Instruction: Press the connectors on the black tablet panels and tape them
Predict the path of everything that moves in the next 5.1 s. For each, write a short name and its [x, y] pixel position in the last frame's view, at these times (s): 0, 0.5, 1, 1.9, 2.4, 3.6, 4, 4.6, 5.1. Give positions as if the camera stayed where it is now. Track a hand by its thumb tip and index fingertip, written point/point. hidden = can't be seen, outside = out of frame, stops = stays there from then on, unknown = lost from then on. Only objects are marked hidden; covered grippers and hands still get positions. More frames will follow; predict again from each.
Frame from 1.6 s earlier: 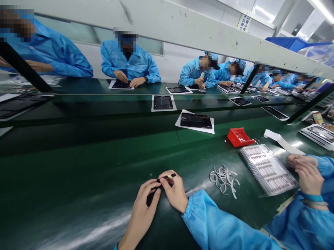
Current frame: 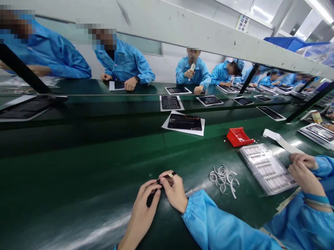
black tablet panel with white foam sheet: [185, 122] [185, 122] [185, 122] [185, 122] [185, 122] [185, 122] [166, 122] [168, 137] [147, 193]
black tweezers with cream tape band: [170, 176] [170, 176] [170, 176] [169, 177] [169, 176] [165, 177] [163, 178] [174, 171] [182, 160]
right hand: [163, 178]/[159, 178] [163, 178]/[159, 179] [162, 179]/[158, 179] [161, 180]/[158, 180] [161, 179]/[157, 179] [160, 180]/[156, 180] [159, 183]/[154, 180] [169, 173]/[166, 172] [176, 162]/[175, 161]

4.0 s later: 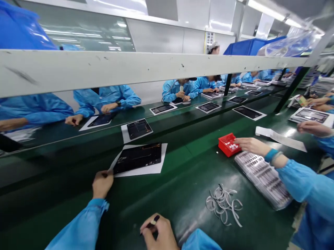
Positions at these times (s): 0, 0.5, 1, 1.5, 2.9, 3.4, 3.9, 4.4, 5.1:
black tablet panel with white foam sheet: [139, 158] [144, 175] outside outside stops
black tweezers with cream tape band: [151, 224] [163, 211] [171, 192] [182, 203] [180, 210] [180, 211] [180, 210] [177, 211] [181, 211]
left hand: [113, 171]/[108, 174] [134, 188]/[135, 184] outside outside [158, 226]/[159, 229] stops
right hand: [147, 232]/[140, 231] [157, 216]/[152, 217] [165, 198]/[163, 197] [171, 210]/[172, 209] [169, 217]/[169, 218] [169, 218]/[169, 221] [169, 217]/[170, 220] [166, 220]/[167, 220] [170, 218]/[171, 220]

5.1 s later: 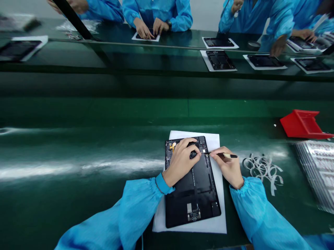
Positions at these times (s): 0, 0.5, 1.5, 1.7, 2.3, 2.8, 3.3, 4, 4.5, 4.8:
black tweezers with cream tape band: [224, 155] [226, 156] [226, 154] [225, 155] [225, 154] [225, 155] [223, 154] [221, 180] outside outside
white adhesive backing strip: hidden hidden hidden hidden hidden hidden hidden hidden [196, 236] [202, 233]
left hand: [199, 153]/[199, 155] [198, 153]/[201, 150] [199, 153]/[201, 150] [199, 153]/[201, 150] [199, 153]/[201, 150] [199, 152]/[201, 150] [199, 153]/[201, 150] [191, 177]/[191, 180] outside outside
right hand: [212, 154]/[211, 155] [213, 154]/[213, 156] [213, 153]/[213, 155] [212, 153]/[212, 155] [212, 153]/[212, 155] [212, 153]/[212, 156] [209, 154]/[210, 155] [213, 177]/[202, 166] [204, 249]/[186, 241] outside/[205, 247]

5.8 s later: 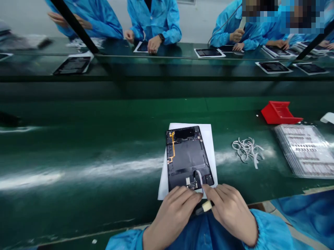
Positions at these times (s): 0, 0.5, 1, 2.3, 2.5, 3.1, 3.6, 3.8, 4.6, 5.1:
black tweezers with cream tape band: [206, 206] [206, 226] [211, 221] [262, 154] [266, 153] [219, 171] [208, 173] [209, 173] [209, 174] [205, 173]
white adhesive backing strip: [200, 179] [196, 184] [198, 180] [255, 148] [258, 140] hidden hidden hidden hidden hidden
right hand: [217, 193]/[203, 185] [204, 207]/[196, 197] [213, 205]/[202, 190] [252, 153]/[252, 156] [258, 153]/[257, 152] [223, 167]/[215, 159] [212, 169]/[202, 162] [212, 169]/[202, 161] [213, 170]/[202, 162] [210, 165]/[193, 159]

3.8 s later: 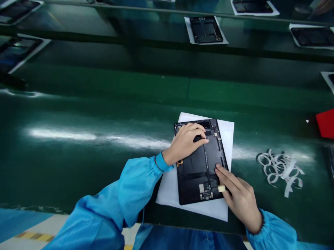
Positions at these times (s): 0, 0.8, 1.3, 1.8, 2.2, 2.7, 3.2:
black tablet panel with white foam sheet: [200, 162] [200, 162] [200, 162] [200, 162] [204, 163] [207, 161] [172, 70]
black tweezers with cream tape band: [221, 188] [221, 188] [217, 188] [215, 159] [218, 155] [227, 155] [228, 148]
left hand: [208, 141]/[204, 141] [206, 141]/[204, 142] [208, 142]/[208, 134] [194, 126]/[197, 122] [167, 177]/[172, 162] [182, 167]/[180, 150] [154, 61]/[152, 60]
right hand: [226, 183]/[214, 171] [227, 184]/[215, 171] [224, 180]/[205, 165] [221, 156]/[203, 144] [223, 157]/[209, 145] [229, 154]/[218, 143] [230, 148]/[221, 140]

